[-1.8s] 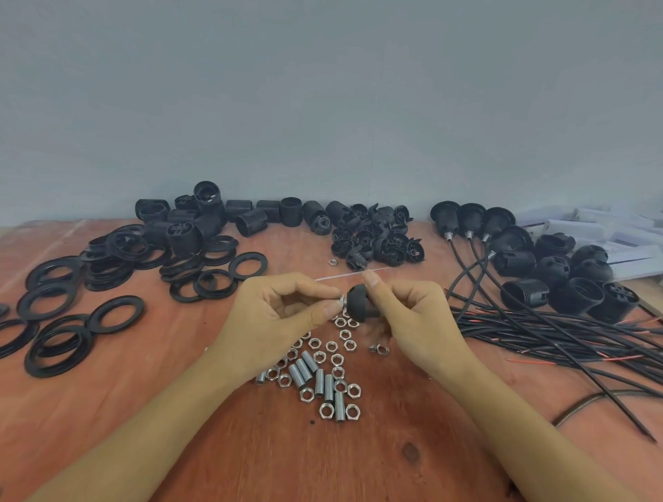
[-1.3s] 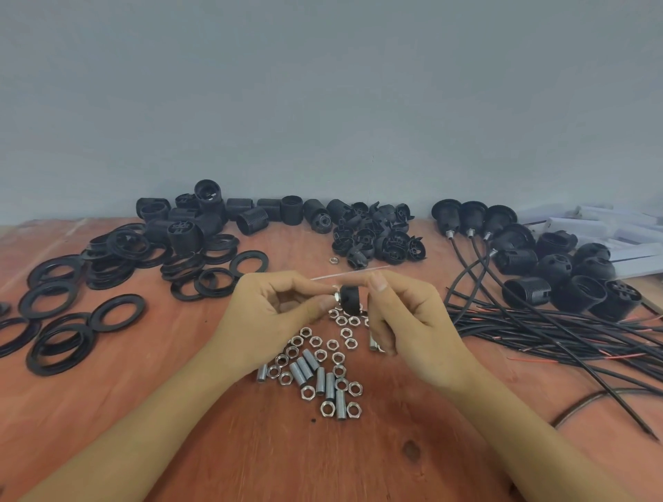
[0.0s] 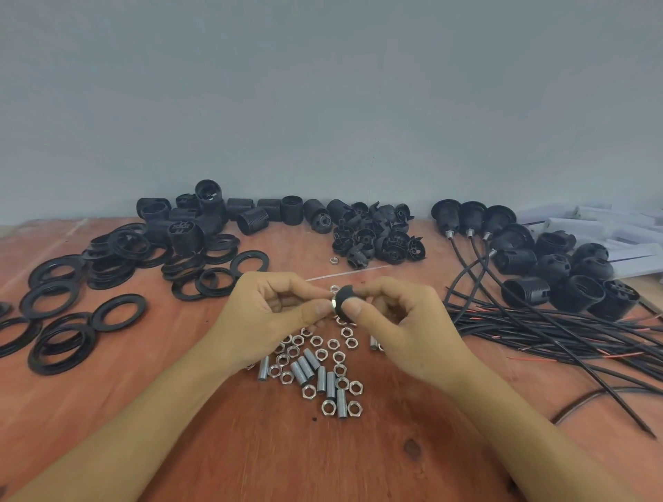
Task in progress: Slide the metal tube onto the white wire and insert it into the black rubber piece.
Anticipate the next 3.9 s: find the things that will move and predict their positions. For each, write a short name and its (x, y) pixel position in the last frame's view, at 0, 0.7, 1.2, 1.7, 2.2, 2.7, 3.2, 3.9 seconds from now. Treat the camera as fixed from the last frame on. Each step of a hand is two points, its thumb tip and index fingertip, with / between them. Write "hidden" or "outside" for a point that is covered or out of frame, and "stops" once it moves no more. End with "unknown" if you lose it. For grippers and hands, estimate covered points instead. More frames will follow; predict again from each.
black plastic socket cap: (345, 302) (312, 274) (315, 278) (316, 277) (331, 243) (342, 258) (268, 219) (321, 247)
threaded metal tube with nut: (333, 303) (298, 277) (299, 281) (301, 280) (319, 247) hidden hidden hidden
black cable with red and black leads: hidden (461, 314) (405, 300) (405, 309) (464, 314) (439, 304) (388, 275) (482, 224)
left hand: (328, 310)/(335, 300) (295, 284)/(299, 271) (296, 286)/(306, 275) (297, 284)/(301, 274) (314, 248)/(324, 236) (322, 254)/(340, 249) (253, 226)/(271, 216) (307, 260)/(318, 243)
right hand: (346, 301)/(348, 307) (358, 293)/(355, 279) (397, 295)/(389, 280) (389, 300)/(388, 302) (367, 285)/(383, 295) (340, 270)/(335, 256) (374, 274)/(363, 268) (462, 205)/(439, 227)

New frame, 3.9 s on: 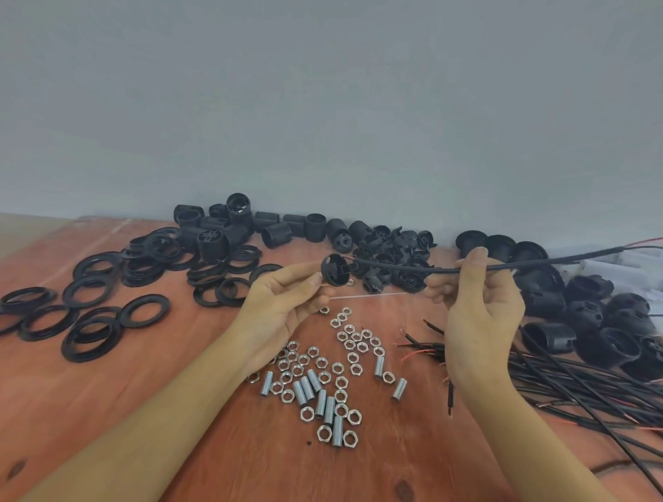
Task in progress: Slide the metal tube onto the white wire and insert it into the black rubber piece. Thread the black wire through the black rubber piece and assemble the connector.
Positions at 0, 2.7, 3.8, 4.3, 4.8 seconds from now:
black plastic socket cap: (335, 270) (333, 311) (297, 297) (286, 297) (291, 297)
black cable with red and black leads: (497, 267) (373, 301) (324, 272) (302, 278) (304, 277)
left hand: (320, 282)/(332, 266) (356, 323)/(342, 315) (323, 277)/(322, 290) (309, 277)/(309, 285) (310, 276)/(312, 279)
right hand: (480, 244)/(455, 263) (368, 296)/(351, 309) (335, 277)/(338, 261) (321, 239)/(323, 216) (316, 233)/(324, 230)

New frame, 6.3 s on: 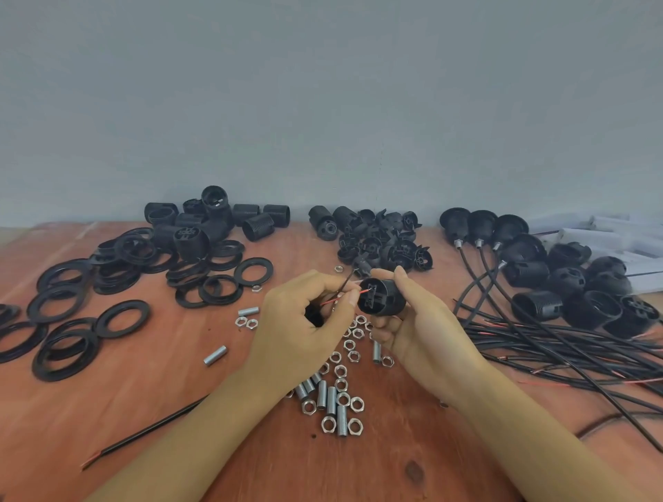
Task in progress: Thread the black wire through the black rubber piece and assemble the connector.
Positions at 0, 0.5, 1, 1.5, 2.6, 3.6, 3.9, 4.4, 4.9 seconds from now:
black plastic socket cap: (314, 313) (312, 310) (315, 311) (315, 312) (303, 309) (308, 319) (309, 315) (304, 313) (322, 324)
black cable with red and black leads: (197, 403) (193, 405) (201, 399) (208, 395) (191, 404) (207, 396) (208, 393) (195, 397) (205, 392)
left hand: (348, 288)/(355, 285) (346, 285)/(348, 287) (346, 284)/(345, 291) (346, 287)/(346, 288) (345, 284)/(348, 282) (341, 292)/(346, 291) (344, 291)/(349, 288) (343, 286)/(343, 288) (360, 303)/(364, 300)
right hand: (389, 269)/(362, 272) (388, 272)/(361, 271) (379, 280)/(366, 267) (377, 284)/(366, 266) (381, 279)/(368, 259) (375, 287)/(360, 266) (377, 285)/(366, 264) (392, 260)/(360, 289) (388, 267)/(370, 295)

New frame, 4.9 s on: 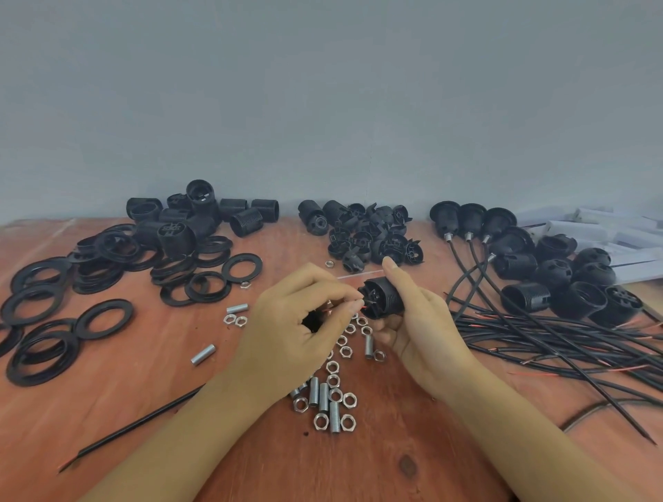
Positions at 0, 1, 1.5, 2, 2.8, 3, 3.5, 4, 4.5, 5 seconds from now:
black plastic socket cap: (313, 320) (314, 320) (313, 320) (311, 317) (310, 318) (311, 318) (300, 313) (306, 310) stops
black cable with red and black leads: (193, 393) (212, 390) (201, 397) (198, 400) (199, 402) (199, 402) (189, 404) (177, 409) (187, 407) (187, 407)
black cylindrical socket body: (383, 297) (379, 295) (378, 299) (375, 299) (368, 324) (368, 327) (368, 315) (376, 298) (373, 302) (372, 305)
left hand: (351, 298)/(355, 294) (350, 295)/(349, 298) (348, 300)/(347, 307) (342, 287)/(352, 281) (341, 291)/(342, 291) (341, 293)/(344, 295) (336, 285)/(338, 288) (347, 296)/(348, 302) stops
right hand: (380, 261)/(361, 289) (379, 261)/(357, 283) (376, 264)/(357, 286) (373, 269)/(354, 280) (356, 281)/(343, 306) (351, 285)/(341, 309) (358, 299)/(345, 284) (378, 269)/(355, 277) (378, 275)/(354, 285) (374, 276)/(353, 287)

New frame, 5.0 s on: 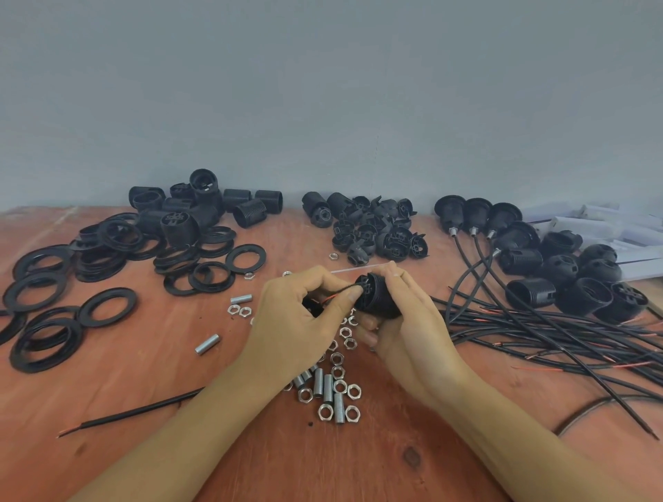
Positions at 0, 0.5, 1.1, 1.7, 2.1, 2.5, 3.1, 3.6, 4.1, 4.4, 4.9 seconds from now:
black plastic socket cap: (312, 305) (311, 301) (308, 297) (312, 305) (315, 306) (313, 304) (315, 303) (311, 304) (314, 307) (310, 298) (337, 281)
black cable with red and black leads: (193, 394) (186, 396) (169, 404) (164, 403) (163, 400) (165, 400) (200, 384) (190, 390) (200, 386) (188, 392) (126, 420)
black cylindrical socket body: (378, 296) (378, 296) (376, 296) (376, 297) (373, 299) (372, 299) (372, 295) (377, 292) (376, 299) (378, 287) (395, 266)
left hand: (354, 290)/(357, 295) (350, 281)/(355, 269) (348, 279)/(353, 281) (350, 291)/(355, 295) (350, 294)/(355, 300) (349, 290)/(354, 297) (349, 283)/(349, 287) (347, 284)/(349, 288) (350, 286)/(353, 287) (358, 288)/(355, 272) (364, 293)/(360, 257)
right hand: (381, 267)/(359, 278) (377, 272)/(358, 271) (374, 273)/(363, 274) (372, 275)/(359, 280) (369, 273)/(359, 284) (371, 273)/(357, 285) (362, 274)/(355, 277) (366, 273)/(361, 273) (359, 282)/(354, 276) (379, 267)/(361, 266) (399, 263)/(390, 229)

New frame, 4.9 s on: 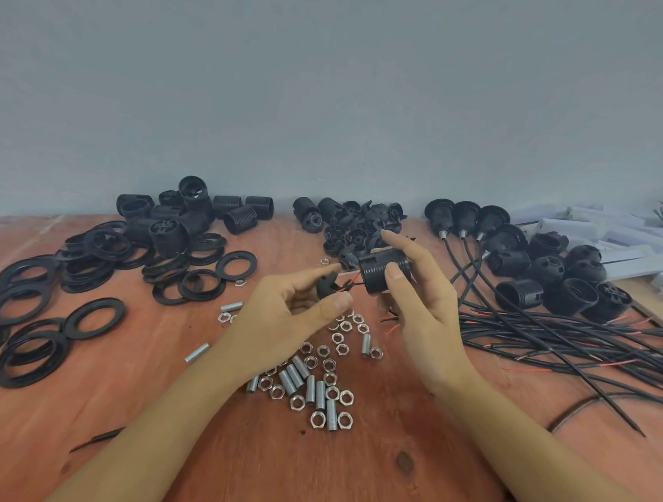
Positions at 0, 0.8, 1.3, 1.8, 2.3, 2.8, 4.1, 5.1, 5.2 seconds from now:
black plastic socket cap: (327, 287) (338, 301) (340, 300) (340, 301) (335, 299) (342, 306) (355, 322) (344, 299) (341, 295)
black cable with red and black leads: (112, 435) (114, 450) (111, 453) (90, 470) (236, 400) (237, 400) (248, 404) (312, 317) (308, 311)
black cylindrical socket body: (384, 271) (371, 279) (373, 281) (371, 284) (364, 284) (371, 296) (377, 307) (369, 284) (366, 281)
left hand: (354, 298)/(350, 263) (360, 304)/(359, 259) (359, 298)/(374, 270) (360, 301)/(375, 287) (337, 271)/(351, 294) (346, 283)/(357, 294) (363, 315)/(361, 307) (367, 318)/(359, 275) (364, 313)/(356, 270)
right hand: (389, 268)/(379, 234) (376, 277)/(364, 232) (377, 275)/(360, 241) (370, 279)/(363, 232) (375, 269)/(356, 258) (376, 258)/(363, 290) (376, 260)/(373, 298) (388, 271)/(363, 248) (385, 270)/(365, 247)

